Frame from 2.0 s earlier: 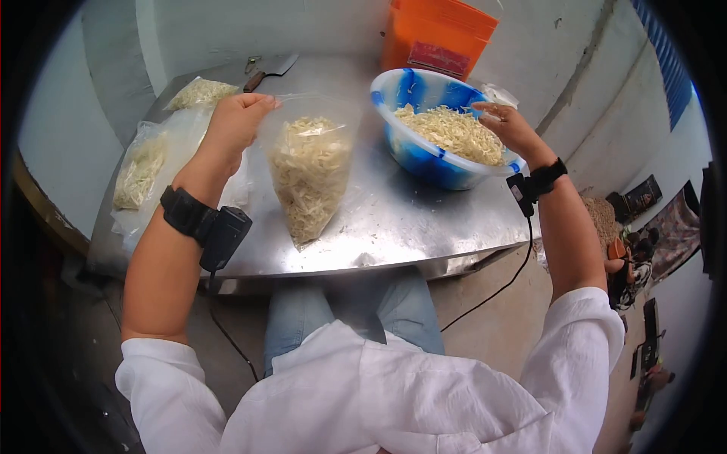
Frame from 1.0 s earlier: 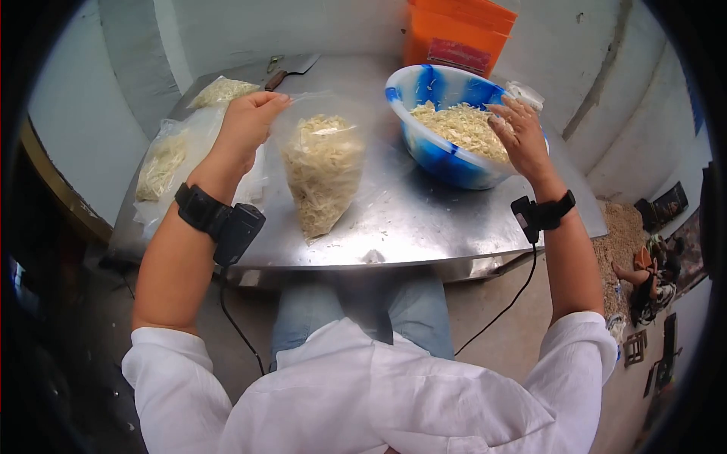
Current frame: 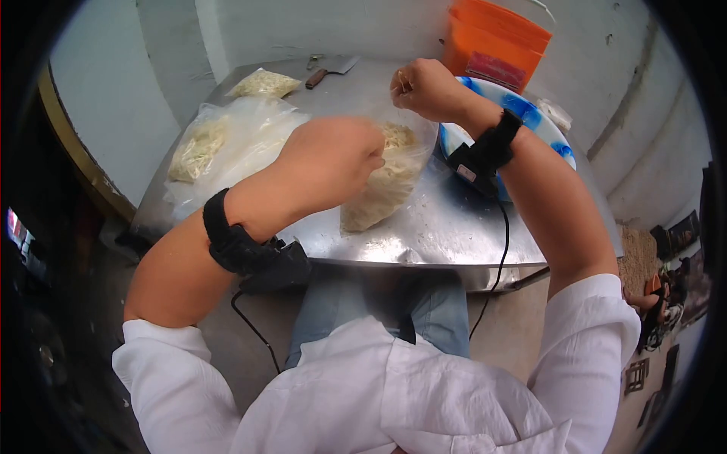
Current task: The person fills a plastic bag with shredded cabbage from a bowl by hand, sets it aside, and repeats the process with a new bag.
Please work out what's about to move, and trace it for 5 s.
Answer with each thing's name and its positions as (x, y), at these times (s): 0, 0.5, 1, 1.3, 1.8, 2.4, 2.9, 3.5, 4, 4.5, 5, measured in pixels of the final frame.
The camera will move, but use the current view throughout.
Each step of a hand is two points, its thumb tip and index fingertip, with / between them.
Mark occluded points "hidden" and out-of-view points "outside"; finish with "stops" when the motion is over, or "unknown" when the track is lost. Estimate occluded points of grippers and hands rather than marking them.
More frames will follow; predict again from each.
clear zip bag filled with shredded cabbage: (386, 178) (354, 170) (351, 166) (351, 164) (356, 159) (379, 174) (385, 172) (383, 175) (380, 178) stops
left hand: (372, 160)/(367, 152) (305, 123)/(296, 122) (305, 124)/(305, 117) (302, 125)/(302, 122) (309, 107)/(309, 103) (395, 121)/(390, 74) (409, 131)/(403, 120) (412, 130)/(405, 124) (405, 128)/(399, 124) (404, 129)/(400, 126) (410, 110)/(403, 110)
right hand: (399, 97)/(398, 95) (406, 114)/(406, 114) (398, 128)/(395, 113) (398, 124)/(398, 121) (412, 114)/(413, 120) (429, 126)/(426, 129) (433, 131)/(429, 134) (427, 133)/(422, 133) (422, 132)/(418, 133) (426, 133)/(419, 132) (419, 130)/(416, 133)

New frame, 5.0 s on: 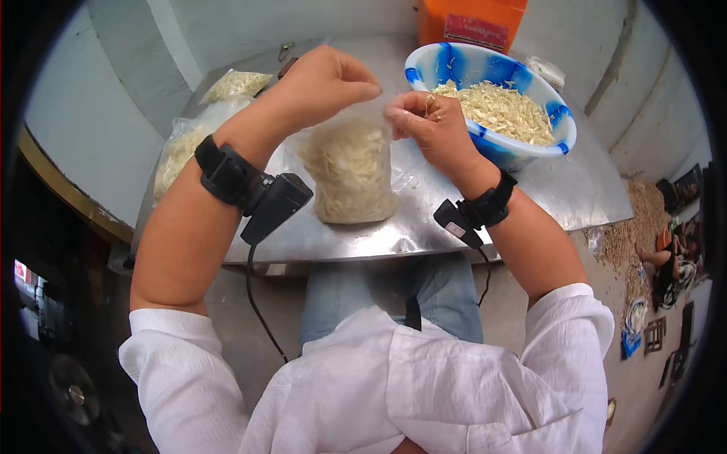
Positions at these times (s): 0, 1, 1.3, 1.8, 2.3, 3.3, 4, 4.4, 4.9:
left hand: (374, 91)/(368, 92) (368, 115)/(366, 103) (368, 112)/(365, 103) (352, 117)/(349, 111) (353, 124)/(347, 112) (368, 119)/(366, 112) (367, 119)/(363, 116) (362, 120)/(357, 116) (359, 131)/(357, 109)

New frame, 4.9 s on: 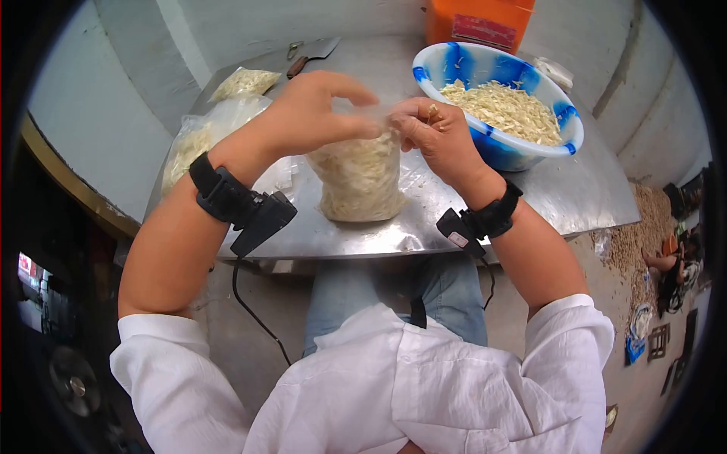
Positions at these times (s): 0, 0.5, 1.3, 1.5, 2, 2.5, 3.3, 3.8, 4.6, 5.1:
left hand: (365, 127)/(363, 105) (332, 137)/(333, 112) (360, 140)/(361, 111) (383, 121)/(372, 106) (375, 116)/(368, 111) (350, 130)/(347, 118) (341, 144)/(333, 118) (352, 129)/(345, 128) (286, 107)/(298, 109) (295, 156)/(297, 139)
right hand: (394, 121)/(389, 124) (402, 112)/(393, 116) (404, 113)/(399, 120) (401, 114)/(398, 120) (401, 113)/(397, 120) (403, 108)/(397, 115) (404, 106)/(400, 113) stops

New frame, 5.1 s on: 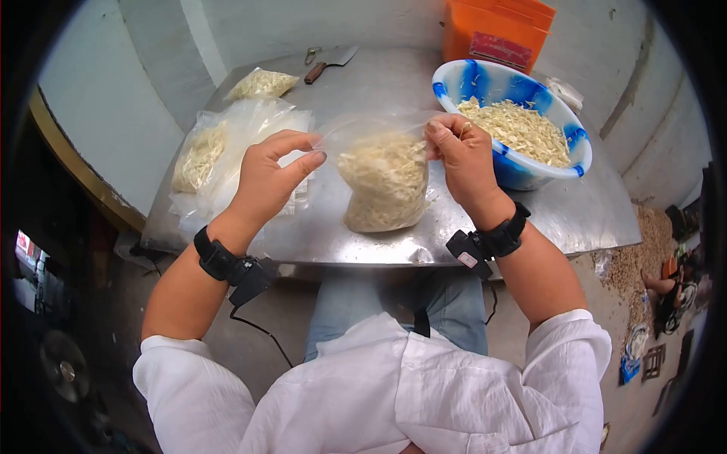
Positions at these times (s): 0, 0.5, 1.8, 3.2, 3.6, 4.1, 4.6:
clear zip bag filled with shredded cabbage: (384, 177) (383, 176) (384, 177) (379, 184) (374, 188) stops
left hand: (320, 162)/(322, 145) (320, 149)/(321, 144) (330, 146)/(332, 138) (331, 143)/(332, 131) (330, 154)/(330, 134) (333, 150)/(336, 144) (334, 144)/(334, 144)

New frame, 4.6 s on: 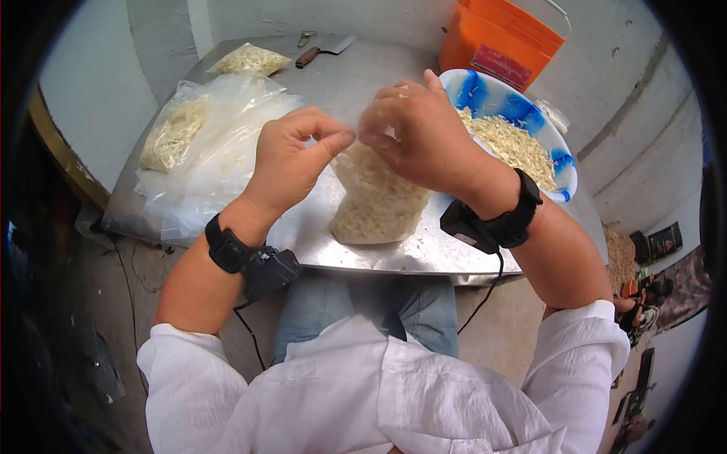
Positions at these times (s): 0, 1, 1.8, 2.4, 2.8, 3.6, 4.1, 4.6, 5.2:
clear zip bag filled with shredded cabbage: (378, 193) (378, 189) (375, 186) (374, 185) (370, 183) (374, 184) (376, 182) (378, 182) (376, 174)
left hand: (347, 140)/(346, 139) (344, 136)/(341, 139) (335, 137)/(333, 137) (339, 129)/(333, 134) (373, 103)/(370, 89) (418, 133)/(409, 129) (384, 143)/(370, 141) (335, 150)/(325, 150) (338, 206)/(327, 155)
right hand: (375, 135)/(374, 134) (429, 151)/(429, 145) (455, 152)/(453, 145) (470, 161)/(470, 155) (459, 150)/(455, 144) (448, 132)/(448, 133) (448, 133)/(452, 135) (451, 131)/(454, 134) (458, 134)/(454, 126)

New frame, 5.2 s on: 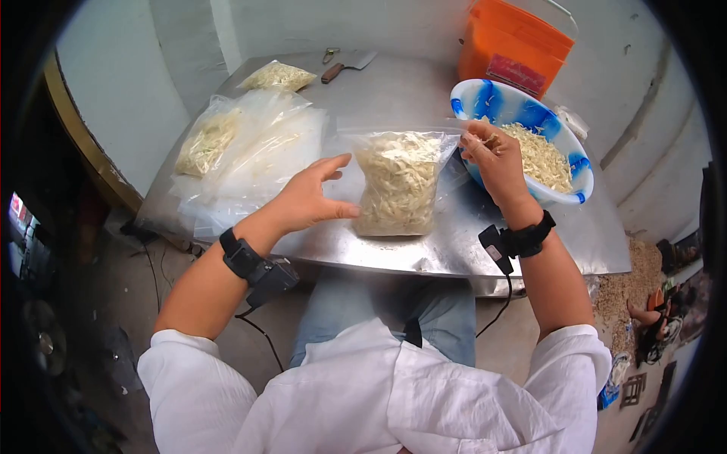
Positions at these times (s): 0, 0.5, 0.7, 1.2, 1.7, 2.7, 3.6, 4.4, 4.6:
clear zip bag filled with shredded cabbage: (396, 182) (388, 169) (381, 171) (379, 170) (386, 167) (367, 84) stops
empty clear zip bag: hidden hidden hidden hidden hidden (408, 152) (391, 156) stops
left hand: (355, 206)/(346, 161) (398, 189)/(369, 159) (389, 181)/(360, 154) (397, 184)/(384, 148) (400, 173)/(389, 147) (385, 144)/(380, 136) (413, 196)/(411, 176) (417, 188)/(424, 172) (416, 205)/(418, 186)
right hand: (466, 139)/(462, 132) (504, 215)/(504, 199) (501, 220)/(501, 206) (502, 224)/(499, 210) (500, 226)/(498, 213) (499, 224)/(497, 215) stops

